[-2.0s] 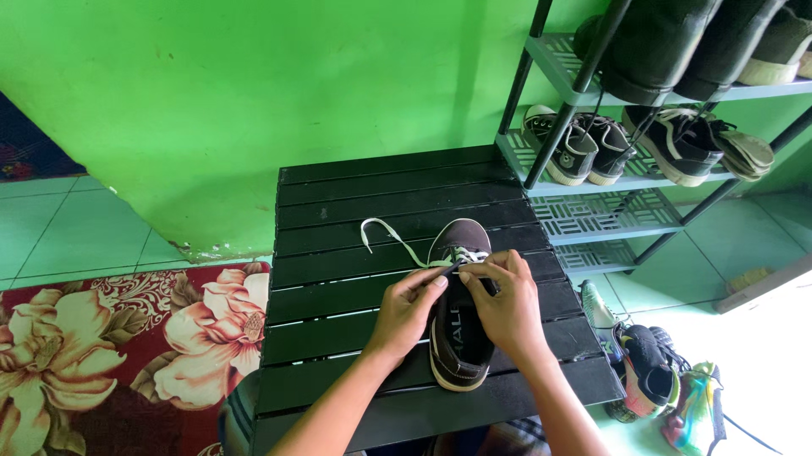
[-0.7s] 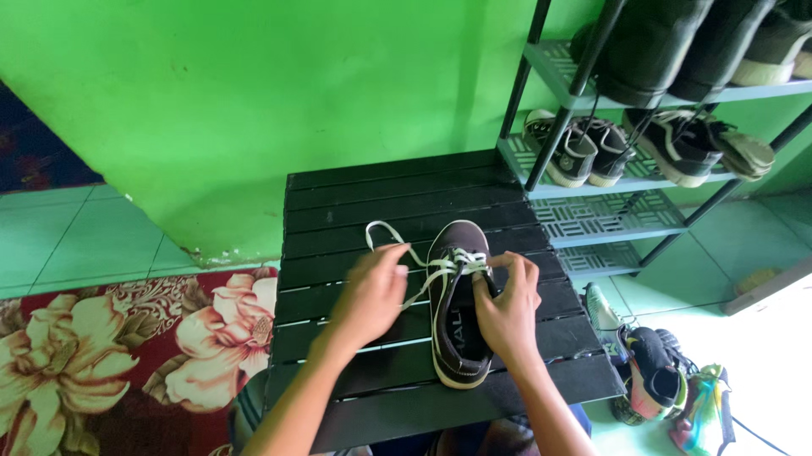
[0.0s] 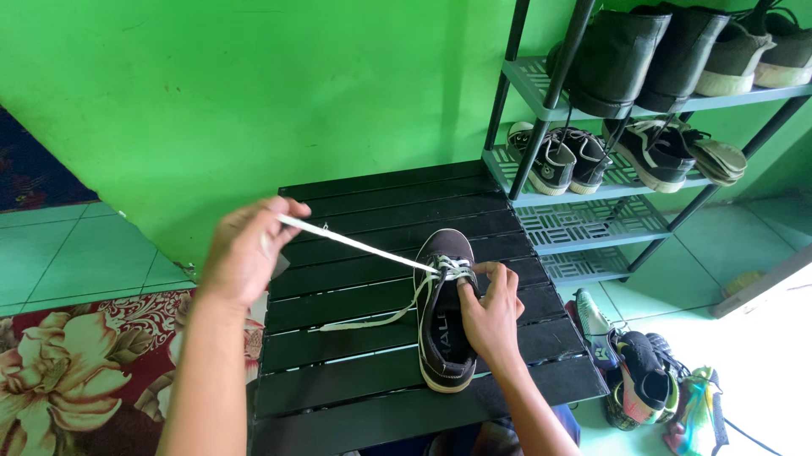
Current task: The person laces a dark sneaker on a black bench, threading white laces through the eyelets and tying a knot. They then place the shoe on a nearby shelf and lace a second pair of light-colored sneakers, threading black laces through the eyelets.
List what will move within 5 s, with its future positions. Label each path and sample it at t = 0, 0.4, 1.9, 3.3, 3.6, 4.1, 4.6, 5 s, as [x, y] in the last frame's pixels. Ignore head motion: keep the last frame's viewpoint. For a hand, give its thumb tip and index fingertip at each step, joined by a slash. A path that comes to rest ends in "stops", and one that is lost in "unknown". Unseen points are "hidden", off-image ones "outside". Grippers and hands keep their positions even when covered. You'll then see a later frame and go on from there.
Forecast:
white shoelace: [425, 267] [424, 268] [460, 273] [458, 273] [457, 275] [449, 268] [443, 268] [442, 269]
left hand: [276, 209]/[289, 219] [274, 182]/[276, 198] [455, 290]/[440, 237] [400, 211]/[382, 194] [453, 307]/[433, 292] [433, 297]/[438, 303] [436, 299]/[435, 284] [428, 283]/[433, 281]
right hand: [462, 282]/[479, 268] [479, 276]/[483, 275] [593, 274]/[575, 264] [628, 230]/[632, 235] [499, 278]/[497, 278] [456, 290]/[457, 279] [446, 293]/[448, 284] [446, 297]/[457, 278]

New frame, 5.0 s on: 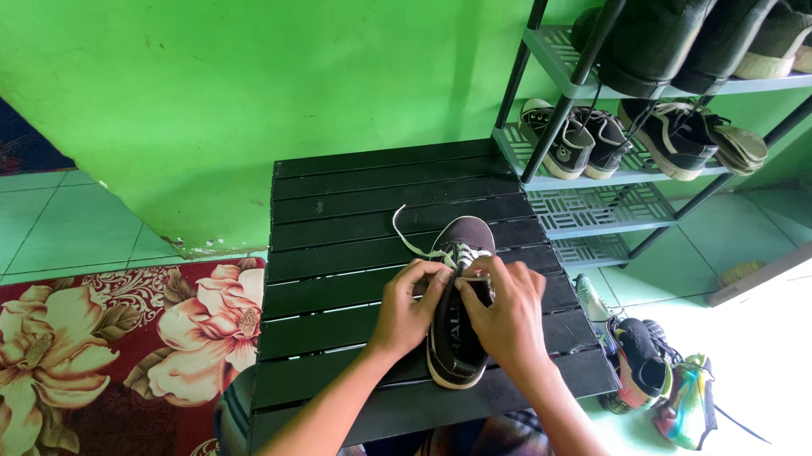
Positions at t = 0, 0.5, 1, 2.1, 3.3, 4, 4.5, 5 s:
white shoelace: [459, 258] [448, 264] [452, 266] [467, 264] [472, 266] [484, 265] [504, 249] [510, 269]
left hand: [443, 273]/[448, 270] [366, 260]/[368, 256] [415, 268]/[406, 277] [479, 297]/[480, 289] [461, 291]/[448, 271] [464, 188]/[458, 216] [526, 199]/[517, 132] [531, 191]/[527, 186]
right hand: [462, 288]/[475, 268] [475, 282]/[496, 261] [475, 288]/[485, 273] [500, 290]/[492, 287] [553, 301]/[557, 289] [571, 207]/[546, 224] [546, 184]/[524, 183] [536, 195]/[536, 193]

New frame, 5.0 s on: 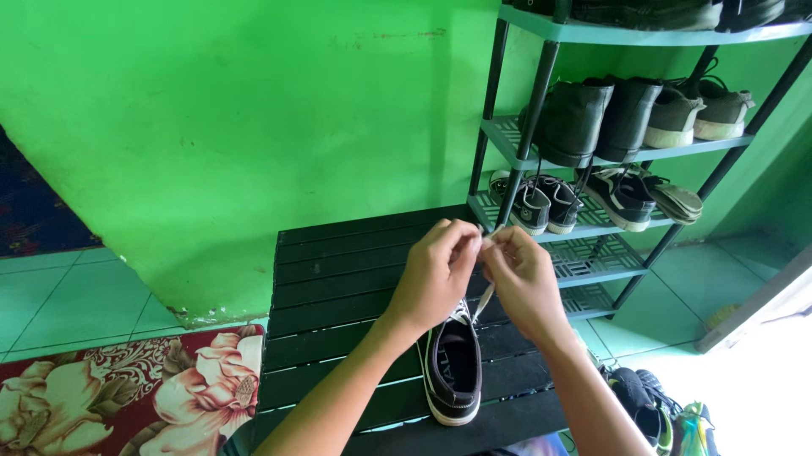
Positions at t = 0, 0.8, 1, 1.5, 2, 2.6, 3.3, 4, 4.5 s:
white shoelace: [468, 304] [457, 283] [451, 309] [449, 309] [451, 309] [456, 306] [458, 299] [459, 306] [454, 301]
left hand: [476, 241]/[474, 238] [434, 251]/[438, 252] [355, 291]/[360, 294] [434, 328]/[438, 312] [435, 320]/[442, 320] [443, 305]/[451, 303] [454, 305]/[441, 277] [454, 311]/[456, 306] [456, 323]/[456, 315]
right hand: [485, 245]/[486, 244] [500, 260]/[488, 267] [552, 304]/[548, 319] [474, 323]/[475, 319] [493, 305]/[480, 324] [493, 300]/[484, 304] [470, 303]/[468, 294] [473, 301]/[471, 306] [457, 315]/[458, 303]

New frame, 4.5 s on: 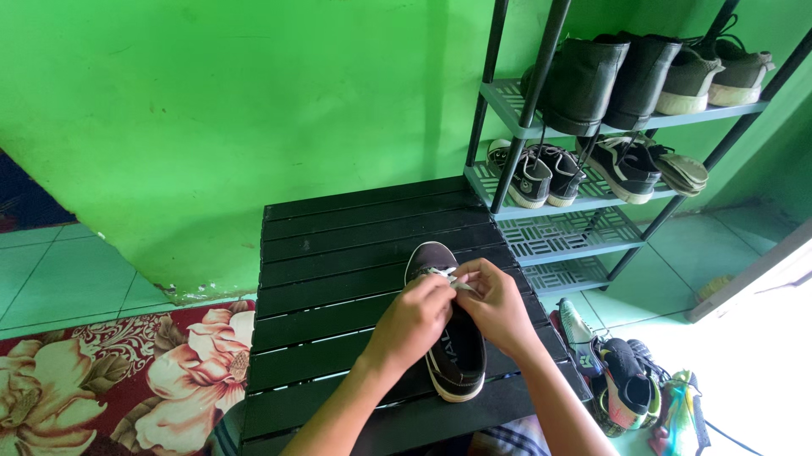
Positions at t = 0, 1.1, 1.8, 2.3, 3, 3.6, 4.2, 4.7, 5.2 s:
dark sneaker with white sole: [452, 324] [452, 324] [443, 325] [462, 305] [613, 259] [604, 196] [600, 177] [593, 177] [599, 181]
white shoelace: [449, 279] [449, 288] [605, 145] stops
left hand: [451, 301]/[452, 293] [427, 302]/[422, 303] [421, 311]/[410, 287] [440, 296]/[426, 272] [566, 253]/[556, 252] [579, 250]/[571, 254] [591, 243]/[580, 250] [589, 246]/[579, 253] [571, 255]/[560, 242]
right hand: [453, 293]/[453, 279] [488, 293]/[490, 291] [481, 310]/[476, 306] [450, 382]/[492, 297] [605, 300]/[645, 268] [599, 230]/[635, 201] [588, 199]/[627, 180] [583, 197]/[621, 175] [556, 188]/[554, 179]

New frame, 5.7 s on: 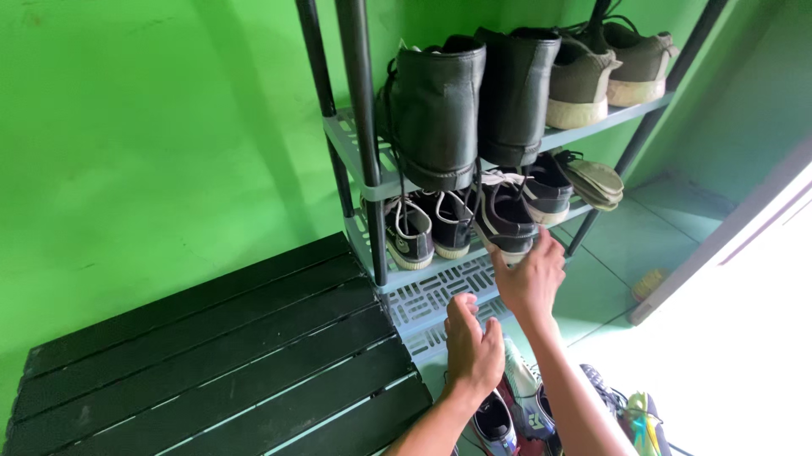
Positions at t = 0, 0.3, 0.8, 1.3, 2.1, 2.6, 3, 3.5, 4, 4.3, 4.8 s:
dark sneaker with white sole: [504, 218] [504, 205] [299, 398] stops
laced mint and purple soccer shoe: [525, 386] [525, 386] [525, 386] [525, 386] [525, 386] [525, 386] [525, 386] [503, 362] [507, 366] [511, 370] [525, 367]
unlaced mint and purple soccer shoe: [494, 421] [494, 421] [494, 421] [494, 421] [494, 421] [494, 421] [494, 421] [494, 421] [477, 368] [481, 375] [467, 387]
left hand: [492, 321]/[476, 303] [496, 322]/[478, 304] [501, 323]/[481, 307] [486, 328]/[482, 305] [386, 418]/[373, 375] [445, 389]/[422, 343] [467, 408]/[435, 360] [512, 413]/[482, 372] [517, 403]/[489, 388] [497, 401]/[472, 389] outside/[482, 403]
right hand: [497, 252]/[546, 227] [496, 237]/[535, 211] [503, 241]/[539, 216] [476, 388]/[470, 356] [391, 405]/[398, 376] [516, 374]/[521, 356] [491, 397]/[500, 374] [488, 413]/[485, 376] [492, 432]/[489, 410] [490, 430]/[494, 410] [493, 447]/[500, 413]

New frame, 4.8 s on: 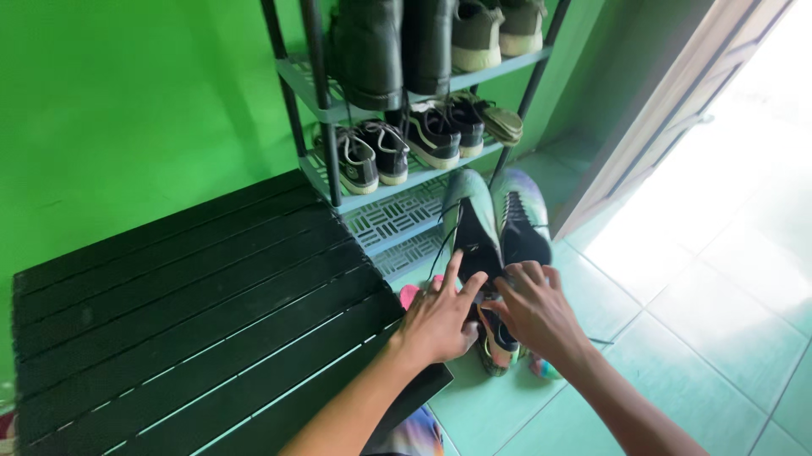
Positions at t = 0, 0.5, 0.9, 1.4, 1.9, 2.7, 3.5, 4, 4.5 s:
laced mint and purple soccer shoe: [521, 228] hidden hidden hidden hidden hidden outside hidden hidden
unlaced mint and purple soccer shoe: [471, 232] [94, 223] outside [121, 268] [149, 286] [180, 294] stops
left hand: [468, 327]/[481, 275] [316, 313]/[316, 297] [124, 341]/[106, 322] [224, 357]/[216, 345] [207, 366]/[189, 342] [266, 346]/[225, 275] [292, 320]/[259, 271] [291, 331]/[251, 276] [283, 346]/[247, 276]
right hand: [488, 311]/[495, 284] [352, 327]/[345, 286] [169, 338]/[151, 299] [239, 366]/[234, 327] [267, 321]/[304, 280] [325, 314]/[329, 273] [332, 325]/[350, 268] [328, 328]/[351, 273] [325, 331]/[341, 282]

